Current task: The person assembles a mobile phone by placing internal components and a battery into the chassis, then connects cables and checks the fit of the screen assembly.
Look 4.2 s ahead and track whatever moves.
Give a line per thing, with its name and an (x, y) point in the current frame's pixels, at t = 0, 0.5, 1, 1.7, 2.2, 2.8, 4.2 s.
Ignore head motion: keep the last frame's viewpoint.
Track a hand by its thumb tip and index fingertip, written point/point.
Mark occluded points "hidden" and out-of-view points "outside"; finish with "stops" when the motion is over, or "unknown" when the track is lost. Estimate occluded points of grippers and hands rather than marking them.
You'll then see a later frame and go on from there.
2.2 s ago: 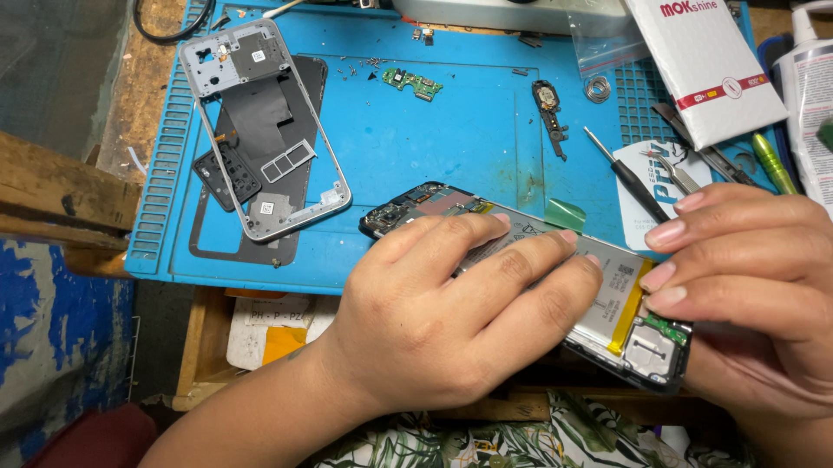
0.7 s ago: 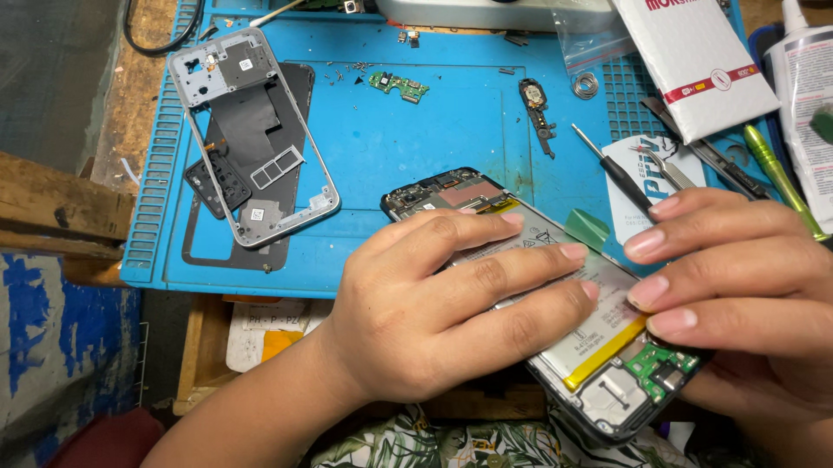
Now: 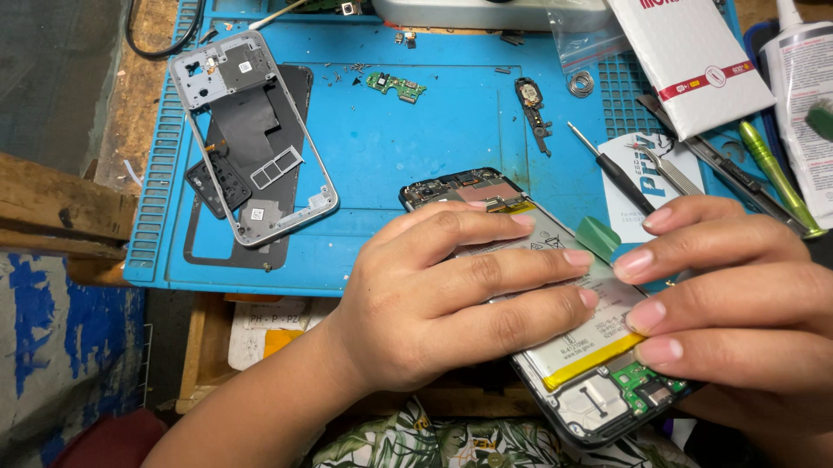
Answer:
opened smartphone with battery: (549, 302) (539, 299) (518, 281) (481, 226) (502, 110) (337, 99) (352, 98)
left hand: (542, 319)/(578, 295) (546, 326)/(574, 315) (544, 324)/(580, 310) (520, 268)/(546, 266) (407, 256)/(230, 101) (387, 150)/(422, 125) (398, 154)/(430, 129)
right hand: (612, 379)/(660, 349) (633, 379)/(649, 360) (620, 392)/(644, 376) (752, 257)/(625, 142) (618, 212)/(571, 114) (620, 79)/(615, 17) (558, 110)/(559, 66)

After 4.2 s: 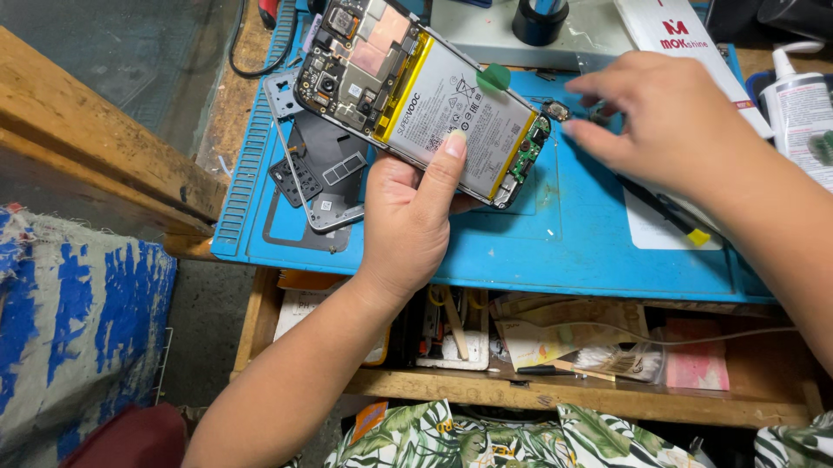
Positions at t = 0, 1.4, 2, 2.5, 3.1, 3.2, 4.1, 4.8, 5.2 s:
opened smartphone with battery: (423, 101) (465, 116) (478, 126) (493, 136) (477, 130) (482, 129) stops
small black speaker module: (558, 114) (607, 258) (612, 200) (609, 168) (561, 265) (573, 227) (551, 227) (573, 210) (570, 214)
left hand: (456, 144)/(479, 131) (504, 190)/(503, 142) (515, 208)/(513, 156) (515, 217)/(521, 164) (512, 203)/(508, 154) (513, 204)/(509, 154) (517, 205)/(514, 151) (538, 245)/(530, 175) (533, 242)/(511, 150)
right hand: (580, 130)/(581, 96) (633, 261)/(609, 239) (642, 199)/(619, 150) (639, 156)/(615, 145) (605, 265)/(601, 234) (601, 229)/(597, 196) (570, 242)/(569, 199) (592, 220)/(625, 143) (633, 162)/(641, 129)

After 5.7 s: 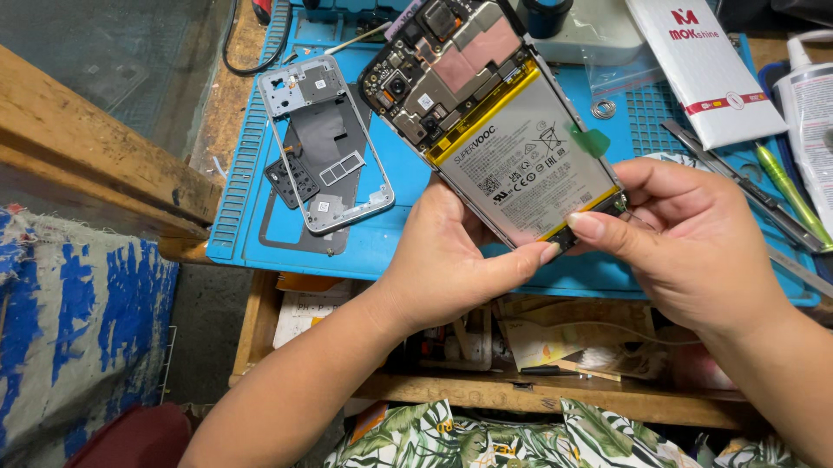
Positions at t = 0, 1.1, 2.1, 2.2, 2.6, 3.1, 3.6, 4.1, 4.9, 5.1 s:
opened smartphone with battery: (495, 130) (458, 106) (354, 71) (353, 67) (340, 70) (417, 95) (437, 107) (446, 110) stops
small black speaker module: (582, 227) (559, 197) (478, 123) (478, 120) (468, 114) (522, 164) (538, 175) (547, 189) stops
green precision screwdriver: (789, 191) hidden hidden (813, 124) (727, 90) (638, 69) (761, 98) (678, 121) (666, 120) (671, 119)
left hand: (549, 257)/(540, 196) (528, 222)/(483, 129) (462, 148)/(406, 92) (460, 146)/(405, 90) (450, 141)/(398, 87) (500, 184)/(447, 107) (510, 198)/(464, 121) (522, 213)/(478, 132) stops
right hand: (588, 222)/(579, 189) (756, 160)/(771, 111) unknown

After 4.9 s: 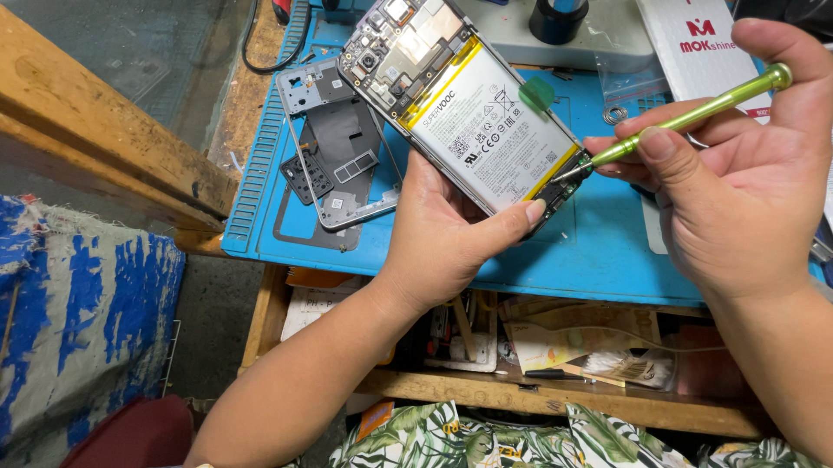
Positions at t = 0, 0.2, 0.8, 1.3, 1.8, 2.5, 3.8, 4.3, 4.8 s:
opened smartphone with battery: (461, 109) (460, 110) (459, 107) (460, 108) (462, 108) (466, 107) (481, 115) (478, 112) (479, 108)
small black speaker module: (558, 187) (557, 187) (556, 184) (555, 186) (559, 185) (558, 189) (573, 186) stops
green precision screwdriver: (679, 124) (685, 123) (676, 186) (655, 186) (676, 176) (666, 181) (779, 135) outside (810, 112)
left hand: (532, 209)/(490, 127) (533, 209)/(490, 129) (534, 206)/(490, 129) (534, 207)/(491, 128) (535, 207)/(491, 131) (538, 208)/(492, 131) (537, 206)/(507, 130) (540, 210)/(503, 135) (540, 210)/(496, 125)
right hand: (652, 139)/(737, 55) (652, 137)/(746, 57) (617, 200)/(730, 143) (607, 207)/(703, 155) (608, 199)/(713, 135) (595, 203)/(690, 154) (802, 126)/(757, 116) (797, 120)/(788, 115) (831, 112)/(816, 96)

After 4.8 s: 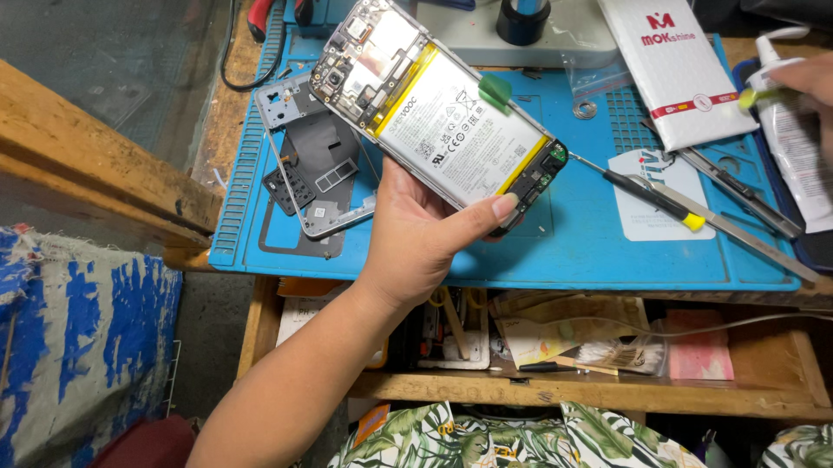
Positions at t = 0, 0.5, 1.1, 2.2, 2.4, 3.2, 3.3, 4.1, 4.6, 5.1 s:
opened smartphone with battery: (437, 112) (466, 120) (488, 158) (425, 159) (428, 159) (442, 161) (442, 164) (437, 166) (430, 168) (423, 165)
small black speaker module: (534, 181) (567, 192) hidden hidden hidden hidden hidden hidden hidden hidden
green precision screwdriver: (765, 95) (829, 130) stops
white charging cable: (657, 334) (657, 334) (657, 334) (657, 334) (793, 320) (625, 215) (619, 202) (612, 208) (617, 212) (622, 202)
left hand: (502, 204)/(457, 127) (530, 225)/(494, 143) (492, 201)/(413, 116) (513, 203)/(516, 191) (505, 196)/(504, 170) (485, 189)/(495, 140) (486, 191)/(496, 141) (493, 196)/(498, 157) (500, 208)/(501, 157) (505, 207)/(507, 165)
right hand: (785, 94)/(771, 80) (600, 218)/(580, 205) (610, 207)/(645, 189) (606, 363)/(581, 334) (564, 330)/(542, 297) (615, 234)/(610, 190) (604, 216)/(602, 183) (595, 215)/(588, 199) stops

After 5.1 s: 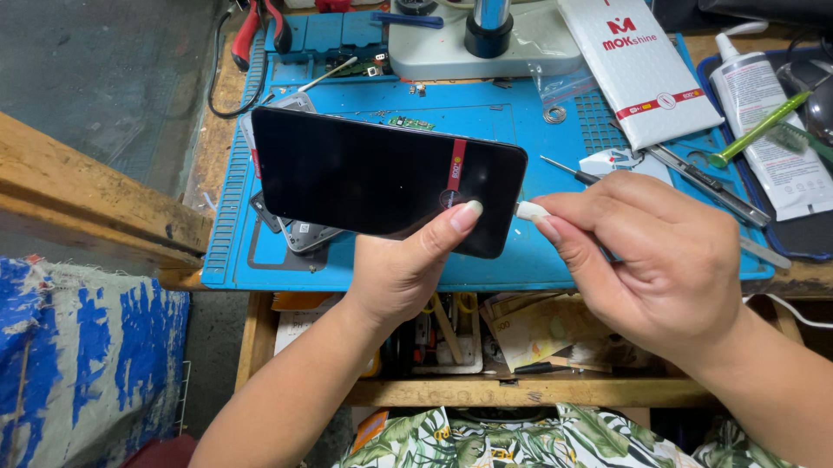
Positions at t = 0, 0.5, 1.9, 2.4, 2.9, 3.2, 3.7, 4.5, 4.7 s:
opened smartphone with battery: (388, 181) (409, 181) (460, 175) (461, 176) (440, 170) (466, 196) (487, 248) (466, 203) (459, 191)
white charging cable: (532, 211) (538, 221) (563, 264) (554, 262) (551, 226) (589, 268) hidden hidden hidden
left hand: (469, 217)/(469, 176) (493, 227)/(490, 190) (534, 254)/(540, 215) (531, 253)/(539, 209) (519, 227)/(520, 204) (538, 269)/(547, 242) (548, 330)/(568, 290) (524, 243)/(538, 221) (513, 231)/(530, 208)
right hand: (547, 218)/(543, 203) (560, 227)/(555, 198) (569, 229)/(562, 187) (570, 229)/(568, 183) (578, 220)/(590, 164) (578, 240)/(580, 168) (556, 287)/(553, 231) (560, 273)/(541, 183) (560, 253)/(544, 179)

